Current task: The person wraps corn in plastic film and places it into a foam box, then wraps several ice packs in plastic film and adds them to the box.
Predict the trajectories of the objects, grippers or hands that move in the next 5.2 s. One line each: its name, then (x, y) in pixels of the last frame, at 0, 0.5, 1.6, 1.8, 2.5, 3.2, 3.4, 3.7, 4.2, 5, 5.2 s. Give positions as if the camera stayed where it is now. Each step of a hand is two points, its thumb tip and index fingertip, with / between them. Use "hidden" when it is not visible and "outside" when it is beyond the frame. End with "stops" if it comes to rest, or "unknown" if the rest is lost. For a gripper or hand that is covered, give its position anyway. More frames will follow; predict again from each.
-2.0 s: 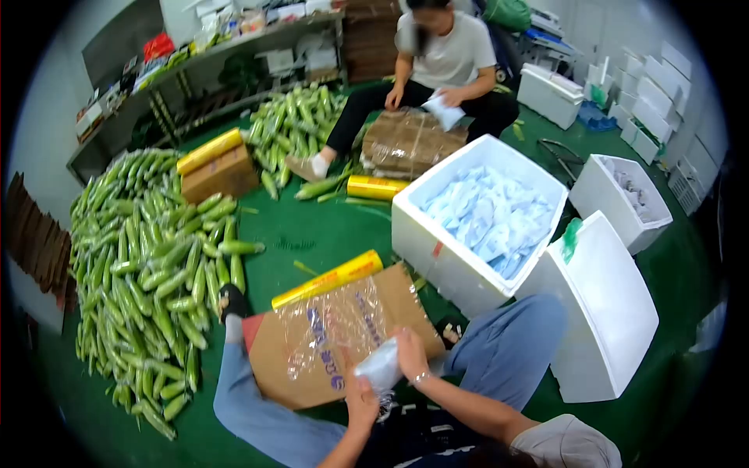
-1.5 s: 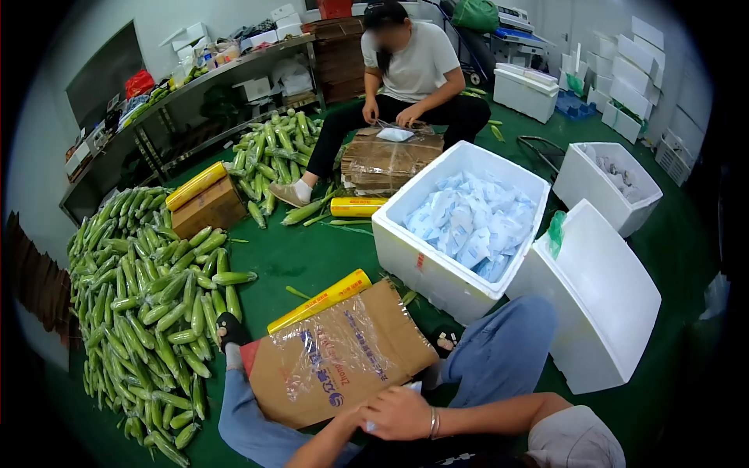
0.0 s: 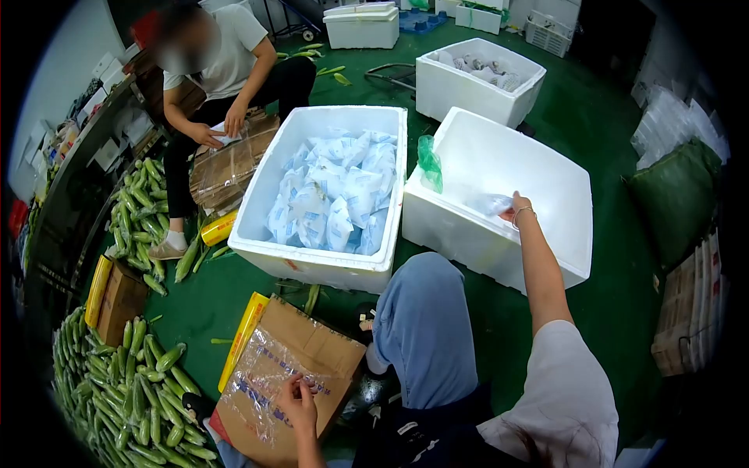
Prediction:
white and blue ice pack: hidden hidden hidden hidden hidden hidden (325, 205) (308, 314) (280, 422) (254, 394) (253, 383)
white foam box: (501, 199) (504, 221) (506, 249) stops
green plastic bag: (429, 163) (429, 163) (436, 175) (435, 196) (436, 172) (428, 188) stops
clear plastic film sheet: (272, 384) (274, 381) (274, 382) (274, 379) (274, 386) (265, 388) (258, 393) (238, 415) (249, 407) (252, 381) (252, 369)
left hand: (301, 381)/(301, 377) (317, 399)/(318, 398) (305, 407)/(308, 408) (306, 401)/(309, 401) (307, 414)/(308, 413) (302, 411)/(305, 411) (291, 413)/(294, 410) (274, 401)/(276, 385) (264, 424)/(269, 422) (258, 405)/(243, 390) (259, 401)/(241, 382)
right hand: (511, 191)/(511, 202) (479, 252)/(493, 245) (442, 150)/(446, 152) (437, 188)/(443, 185) (422, 177)/(424, 176) (287, 209)/(313, 188) (316, 184)/(330, 183) (327, 298)/(315, 278) (307, 432)/(265, 402) (270, 402)/(247, 387) (273, 397)/(261, 373)

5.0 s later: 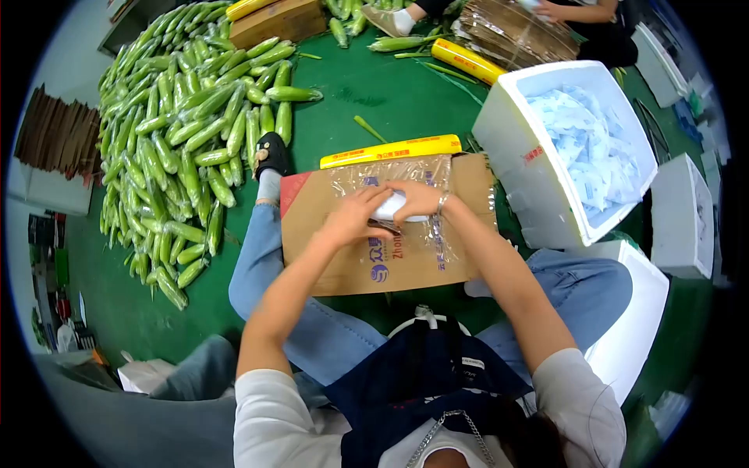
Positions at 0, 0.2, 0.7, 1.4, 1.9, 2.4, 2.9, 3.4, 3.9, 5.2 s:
white and blue ice pack: (390, 206) (402, 197) (410, 223) (415, 223) (397, 266) (405, 309) (433, 275) (648, 296) hidden hidden
clear plastic film sheet: (390, 191) (401, 182) (416, 191) (380, 193) (384, 206) (384, 195) (384, 195) (384, 195) (384, 195) hidden
left hand: (384, 220)/(389, 193) (382, 215)/(394, 184) (411, 216)/(401, 208) (416, 233)/(402, 207) (410, 254)/(417, 279) (403, 277)/(426, 317) (412, 247)/(424, 244) (648, 282)/(644, 265) (607, 217)/(614, 212) unknown
right hand: (396, 228)/(382, 191) (405, 227)/(423, 197) (433, 222)/(436, 197) (409, 225)/(400, 225) (390, 208)/(379, 202) (421, 252)/(401, 261) (455, 304)/(467, 285) (668, 285)/(668, 292) (657, 264)/(655, 272) unknown

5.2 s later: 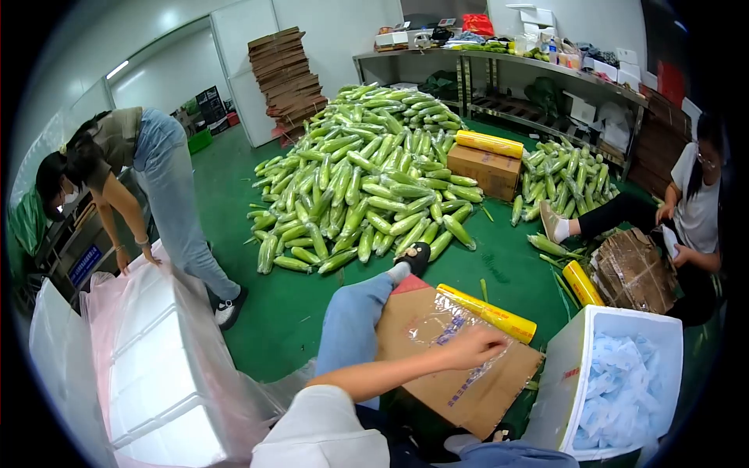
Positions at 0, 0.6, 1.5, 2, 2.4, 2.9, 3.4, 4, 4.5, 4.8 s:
white and blue ice pack: hidden (450, 424) (418, 408) (472, 423) hidden hidden hidden hidden hidden hidden
white and blue ice pack: hidden hidden hidden hidden hidden hidden hidden hidden (465, 316) (449, 330)
clear plastic film sheet: hidden (458, 338) (458, 338) (458, 338) (458, 338) (458, 338) (458, 338) (458, 338) (451, 329) (467, 322)

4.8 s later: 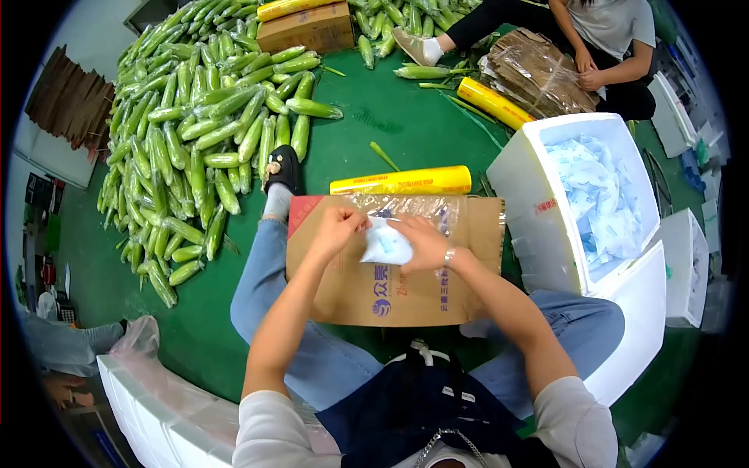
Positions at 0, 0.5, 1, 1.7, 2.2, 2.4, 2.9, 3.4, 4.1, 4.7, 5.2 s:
white and blue ice pack: (385, 242) (375, 227) (405, 223) (414, 224) (415, 221) (417, 220) (414, 213) (403, 253) (389, 291) (421, 247) (396, 325)
clear plastic film sheet: (398, 218) (388, 235) (407, 229) (429, 223) (435, 224) (437, 224) (426, 212) (436, 234) (408, 239) (394, 225) (380, 232)
left hand: (359, 218)/(360, 231) (329, 246)/(329, 261) (386, 231)/(396, 207) (387, 233)/(405, 211) (388, 230)/(407, 208) (390, 230)/(414, 205) (391, 226)/(404, 199) (407, 253)/(410, 228) (406, 274)/(392, 267) (419, 260)/(406, 224) (398, 268)/(399, 276)
right hand: (406, 272)/(392, 224) (388, 256)/(386, 213) (405, 232)/(395, 198) (437, 273)/(441, 261) (447, 274)/(447, 266) (452, 273)/(452, 265) (485, 258)/(485, 248) (427, 237)/(424, 218) (416, 312)/(420, 274) (410, 233)/(394, 228) (379, 243)/(372, 228)

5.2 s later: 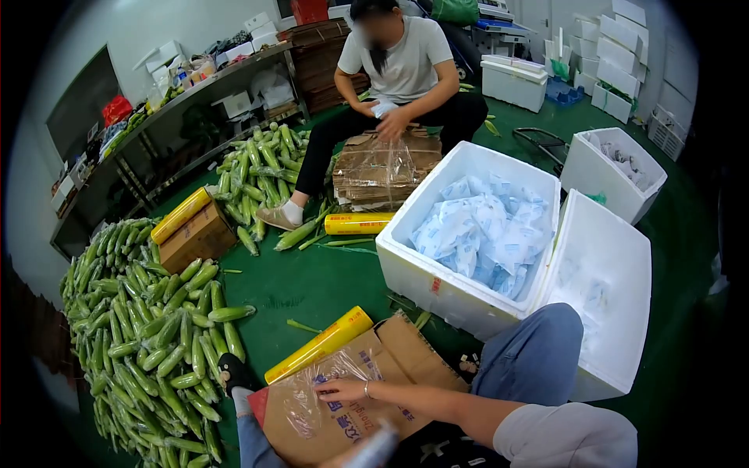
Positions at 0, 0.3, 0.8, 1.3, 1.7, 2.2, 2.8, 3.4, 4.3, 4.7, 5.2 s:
white and blue ice pack: (374, 448) (401, 464) (424, 448) (416, 433) (403, 439) (401, 447) (434, 442) (610, 266) hidden hidden hidden
white and blue ice pack: hidden hidden hidden hidden hidden hidden hidden hidden (494, 316) (439, 414) (409, 421)
left hand: (343, 410)/(355, 413) (355, 432)/(357, 426) (362, 435)/(362, 427) (383, 442)/(382, 435) (378, 446)/(382, 438) (371, 449)/(369, 440) (433, 457)/(418, 436) (370, 411)/(363, 403) (415, 427)/(411, 410) (425, 440)/(418, 424) (396, 441)/(389, 435)
right hand: (321, 400)/(314, 390) (348, 427)/(343, 416) (415, 421)/(411, 431) (429, 386)/(426, 401) (407, 417)/(415, 394) outside/(408, 459) (430, 426)/(429, 421) (604, 272)/(607, 264) (512, 338)/(494, 288) (507, 316)/(495, 263) (577, 137)/(583, 120)

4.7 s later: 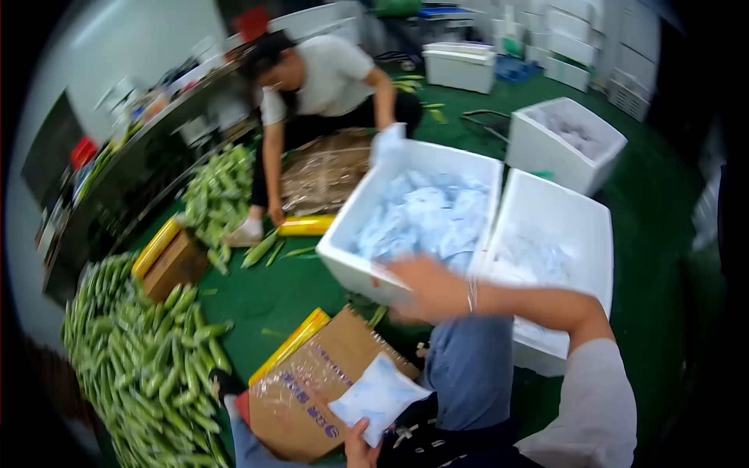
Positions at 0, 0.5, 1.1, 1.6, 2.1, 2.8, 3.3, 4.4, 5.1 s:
white and blue ice pack: (378, 398) (358, 406) (364, 412) (371, 427) (376, 437) (379, 443) stops
left hand: (365, 421)/(362, 408) (345, 424)/(344, 419) (352, 428)/(352, 422) (366, 437)/(362, 425) (372, 444)/(371, 433) (375, 447)/(375, 438) stops
right hand: (405, 308)/(384, 263) (494, 120)/(502, 101) (407, 312)/(390, 273) (402, 442)/(359, 407) (408, 445)/(368, 414) (411, 452)/(373, 421) stops

